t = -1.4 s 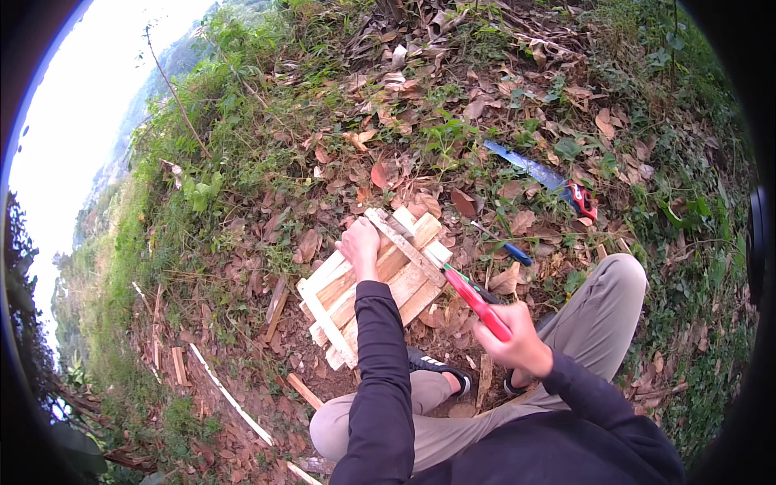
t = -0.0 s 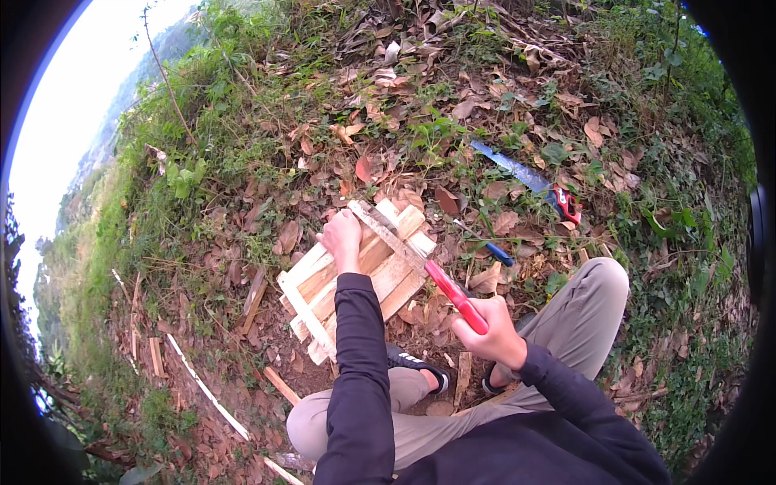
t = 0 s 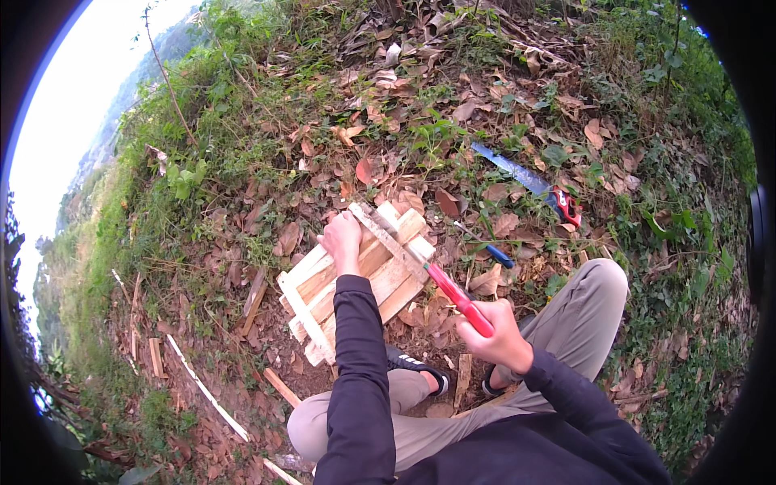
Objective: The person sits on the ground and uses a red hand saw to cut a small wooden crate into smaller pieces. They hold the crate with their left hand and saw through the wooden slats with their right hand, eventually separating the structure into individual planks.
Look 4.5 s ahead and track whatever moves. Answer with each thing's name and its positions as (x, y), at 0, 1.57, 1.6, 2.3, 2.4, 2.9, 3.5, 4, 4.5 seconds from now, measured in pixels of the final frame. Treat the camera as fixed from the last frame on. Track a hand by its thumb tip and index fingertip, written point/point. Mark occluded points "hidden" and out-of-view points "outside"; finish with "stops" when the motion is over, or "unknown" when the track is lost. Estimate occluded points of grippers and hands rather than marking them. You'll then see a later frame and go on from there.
red-handled hand saw: (428, 267) (499, 248) (499, 247) (416, 255) (417, 259) (401, 258) (459, 190) (428, 228) (443, 224)
right hand: (464, 325)/(475, 331) (549, 366)/(557, 366) (546, 361)/(555, 361) (455, 304)/(462, 312) (452, 310)/(460, 315) (429, 325)/(445, 313) (505, 251)/(505, 256) (460, 278)/(465, 267) (494, 263)/(499, 250)

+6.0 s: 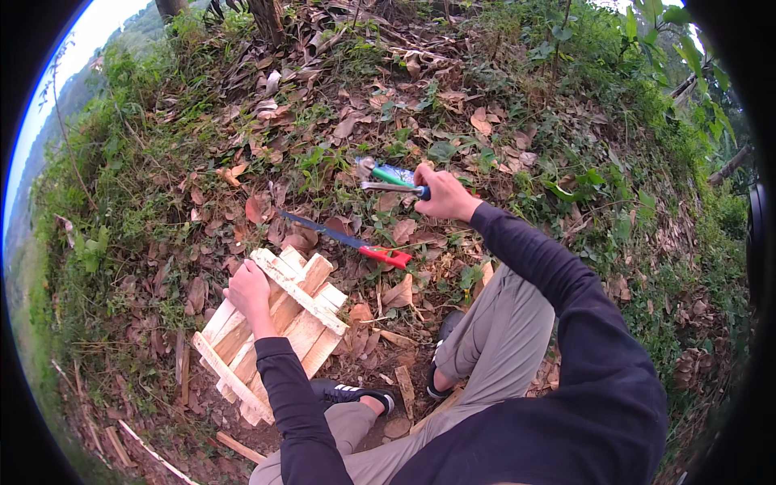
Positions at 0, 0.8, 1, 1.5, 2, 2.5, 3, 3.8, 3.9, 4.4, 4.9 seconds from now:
wooden slatted crate: (273, 331) (269, 336) (272, 331) (278, 325) (282, 316) stops
hand saw with red and black handle: (403, 175) (416, 180) (422, 181) (453, 172) (663, 219) (715, 297) hidden hidden hidden hidden (734, 347)
blue-handled hammer: (398, 188) (459, 199) (462, 199) (503, 168) (680, 265) hidden hidden hidden hidden hidden hidden
green-handled hammer: (390, 177) (464, 193) (464, 194) (509, 162) (680, 256) (716, 328) hidden hidden hidden hidden hidden
left hand: (247, 260)/(251, 273) (234, 277)/(241, 289) (240, 270)/(247, 283) (262, 254)/(267, 269) (266, 249)/(272, 260) stops
right hand: (419, 201)/(421, 180) (472, 218)/(476, 210) (477, 218)/(478, 210) (521, 182)/(528, 171) (663, 267)/(675, 271) (698, 349)/(702, 362) unknown

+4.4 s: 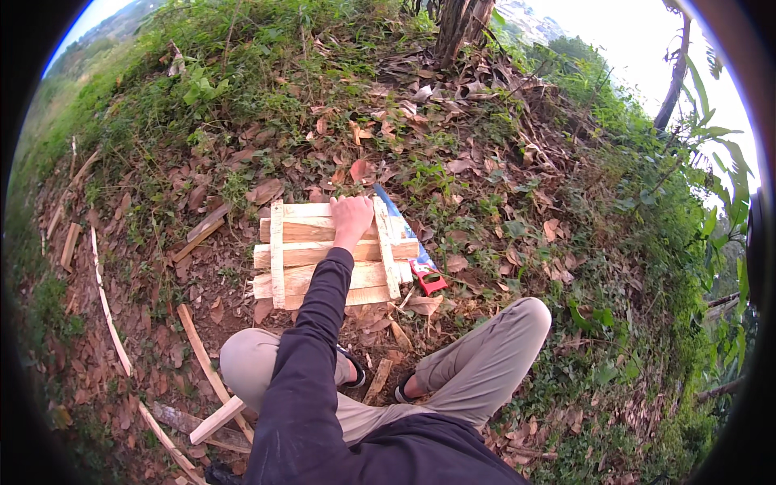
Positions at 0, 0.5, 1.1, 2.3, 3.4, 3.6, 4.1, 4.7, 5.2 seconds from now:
red-handled hand saw: (412, 241) (412, 241) (412, 241) (412, 241) (413, 245) (406, 241) (421, 223) (427, 217) (403, 243)
hand saw with red and black handle: hidden outside outside (603, 483) hidden hidden hidden hidden hidden
left hand: (366, 198)/(359, 208) (366, 198)/(360, 209) (366, 200)/(358, 211) (361, 197)/(353, 209) (363, 201)/(354, 212) (358, 200)/(349, 212) stops
right hand: outside outside outside outside (440, 296)/(442, 286) (425, 295)/(430, 285) (442, 246)/(448, 249) (459, 260)/(453, 274) (412, 288)/(414, 296)

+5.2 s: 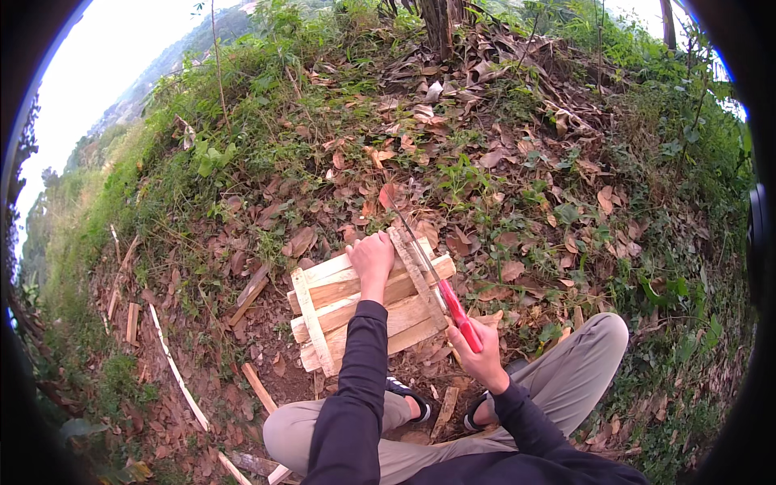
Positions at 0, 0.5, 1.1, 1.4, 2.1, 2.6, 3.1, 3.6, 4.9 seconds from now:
red-handled hand saw: (436, 276) (439, 294) (447, 319) (435, 307) (455, 316) (458, 340) (452, 331) (465, 319) (478, 377)
left hand: (380, 233)/(378, 246) (375, 234)/(373, 248) (358, 234)/(358, 247) (364, 234)/(364, 249) (381, 231)/(378, 245) (363, 234)/(363, 248) (362, 236)/(363, 249) (384, 233)/(381, 247) (357, 230)/(357, 243)
right hand: (450, 329)/(456, 334) (451, 348)/(458, 354) (467, 363)/(467, 368) (459, 358)/(460, 360) (467, 376)/(471, 381) (471, 389)/(475, 394) (470, 385)/(484, 347) (487, 385)/(498, 347) (497, 437)/(512, 398)

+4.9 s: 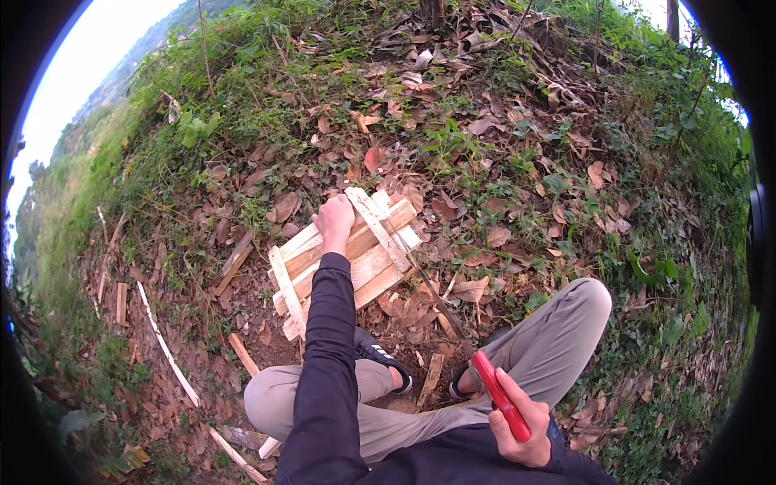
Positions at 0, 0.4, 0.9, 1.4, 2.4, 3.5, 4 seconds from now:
wooden slatted crate: (343, 262) (353, 258) (350, 259) (359, 259) (341, 260) (355, 253) (356, 251)
red-handled hand saw: (461, 336) (464, 321) (440, 284) (440, 251) (375, 194) (427, 232) (411, 232)
left hand: (341, 193)/(342, 206) (361, 189)/(359, 203) (363, 191)/(359, 204) (378, 191)/(373, 203) (306, 245)/(303, 235) (358, 225)/(349, 195) (362, 224)/(351, 197)
right hand: (483, 404)/(498, 363) (479, 390)/(496, 347) (451, 337)/(466, 299) (450, 303)/(465, 268) (419, 259)/(420, 222) (443, 278)/(451, 246) (428, 275)/(434, 244)

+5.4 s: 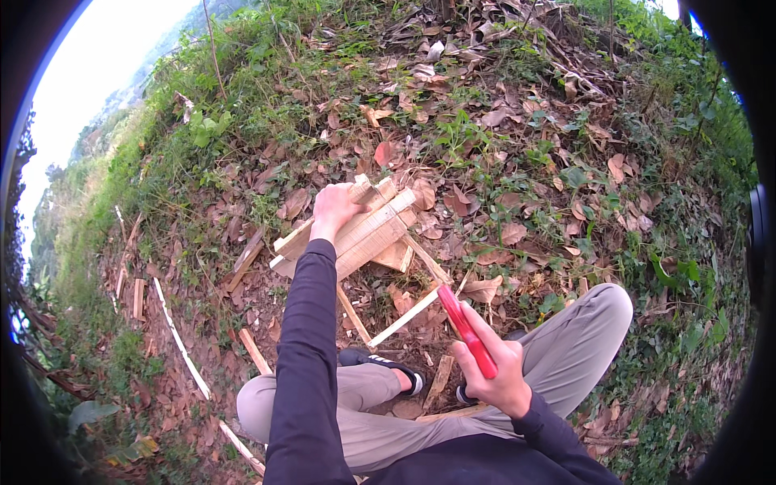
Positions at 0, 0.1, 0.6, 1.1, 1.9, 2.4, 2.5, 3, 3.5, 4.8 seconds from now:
wooden slatted crate: (360, 245) (361, 243) (362, 245) (360, 247) (365, 245) (365, 244) (359, 243) (359, 243) (358, 244) (385, 281)
red-handled hand saw: (434, 278) (445, 287) (405, 215) (396, 213) (407, 223) (443, 291) (452, 316) (446, 295) (443, 296) (518, 249)
left hand: (369, 208)/(353, 193) (370, 206)/(354, 190) (372, 212)/(355, 190) (374, 213)/(358, 198) (371, 208)/(355, 193) (373, 204)/(355, 190) (365, 203)/(347, 188) (361, 203)/(345, 188) (361, 204)/(346, 191) (396, 322)/(390, 314)
right hand: (457, 349)/(468, 304) (474, 365)/(487, 319) (420, 265)/(428, 233) (405, 262)/(413, 229) (415, 275)/(422, 241) (463, 365)/(474, 327) (475, 388)/(485, 351) (471, 369)/(479, 331) (471, 366)/(478, 328) (552, 290)/(561, 269)

